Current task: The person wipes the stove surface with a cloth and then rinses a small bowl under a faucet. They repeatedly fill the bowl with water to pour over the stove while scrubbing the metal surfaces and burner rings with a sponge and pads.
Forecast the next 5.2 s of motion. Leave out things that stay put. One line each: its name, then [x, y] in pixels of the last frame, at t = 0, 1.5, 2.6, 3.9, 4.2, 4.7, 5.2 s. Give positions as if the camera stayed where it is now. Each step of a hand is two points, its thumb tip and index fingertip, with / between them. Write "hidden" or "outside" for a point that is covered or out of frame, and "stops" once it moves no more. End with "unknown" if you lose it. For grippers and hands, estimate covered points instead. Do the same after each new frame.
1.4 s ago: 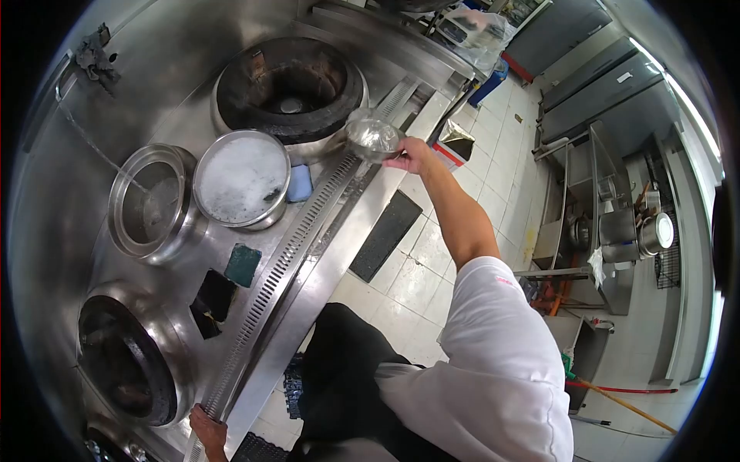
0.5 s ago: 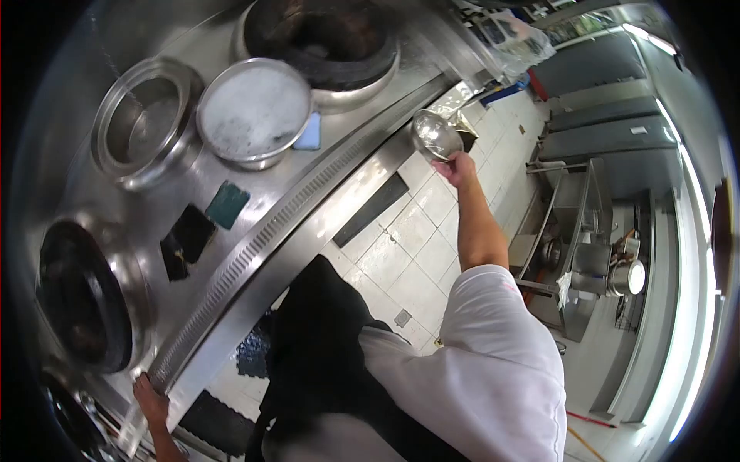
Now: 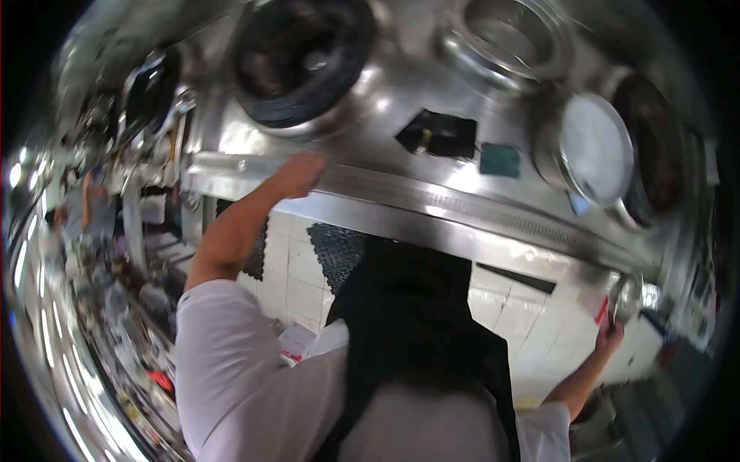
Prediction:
small steel bowl: [626, 299] [226, 149] [489, 24] [419, 87] [413, 83] stops
left hand: [310, 180]/[324, 163] [237, 135]/[221, 144] [430, 143]/[392, 121] [393, 120]/[398, 121] [392, 93]/[398, 91] [421, 93]/[414, 91] [414, 86]/[412, 91]
right hand: [611, 318]/[614, 308] [260, 145]/[248, 113] [511, 35]/[520, 29] [434, 109]/[434, 106] [430, 73]/[429, 73] [385, 98]/[379, 107] [423, 76]/[417, 77]

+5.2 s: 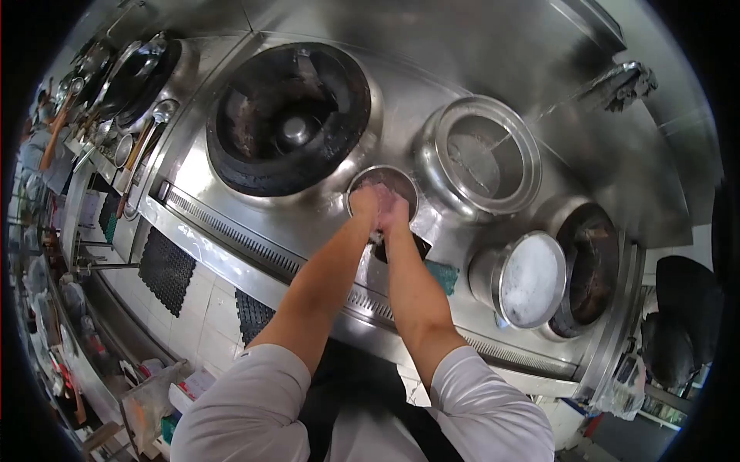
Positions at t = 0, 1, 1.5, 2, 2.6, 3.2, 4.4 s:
small steel bowl: [383, 194] [383, 194] [409, 208] [425, 226] [422, 218] [422, 218] [420, 212]
green scouring pad: [442, 276] [442, 276] [442, 276] [461, 295] [397, 260] stops
blue sponge with green scouring side: [501, 321] hidden hidden hidden hidden [478, 321] [370, 243]
left hand: [379, 190]/[376, 193] [370, 201]/[370, 194] [399, 267]/[393, 245] [449, 306]/[468, 276] [388, 277]/[398, 248] [383, 281]/[385, 248] [342, 252]/[336, 236]
right hand: [391, 183]/[385, 182] [414, 198]/[423, 185] [413, 231]/[413, 219] [440, 221]/[433, 210] [449, 267]/[442, 266] [465, 325]/[482, 321] [445, 228]/[451, 218]

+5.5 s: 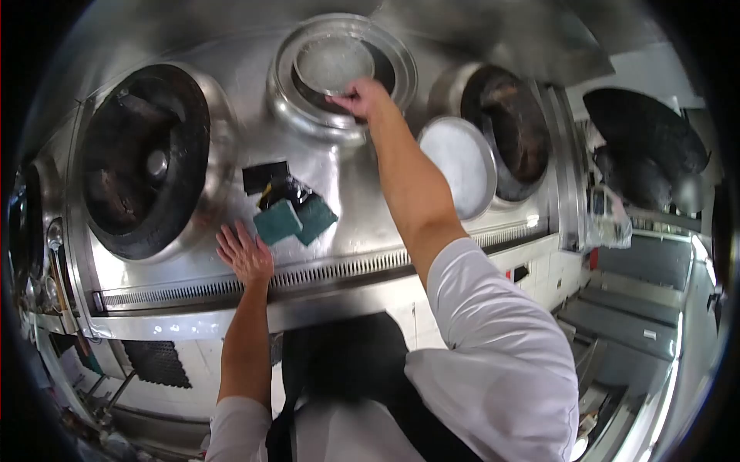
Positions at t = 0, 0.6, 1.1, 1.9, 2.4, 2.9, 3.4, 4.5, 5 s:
small steel bowl: [334, 65] [325, 213] [260, 289] [459, 274] [505, 295] [530, 287] [524, 280] [220, 329] [205, 301]
left hand: [257, 238]/[236, 222] [267, 246]/[245, 227] [221, 310]/[212, 307] [438, 301]/[434, 269] [440, 294]/[452, 265] [438, 294]/[449, 264] [443, 295]/[452, 266] [164, 320]/[147, 329] [162, 321]/[158, 315]
right hand: [346, 89]/[341, 82] [347, 236]/[342, 226] [283, 319]/[276, 303] [467, 299]/[457, 292] [508, 313]/[506, 304] [527, 298]/[528, 293] [532, 293]/[528, 287] [246, 348]/[241, 330] [219, 318]/[214, 278]

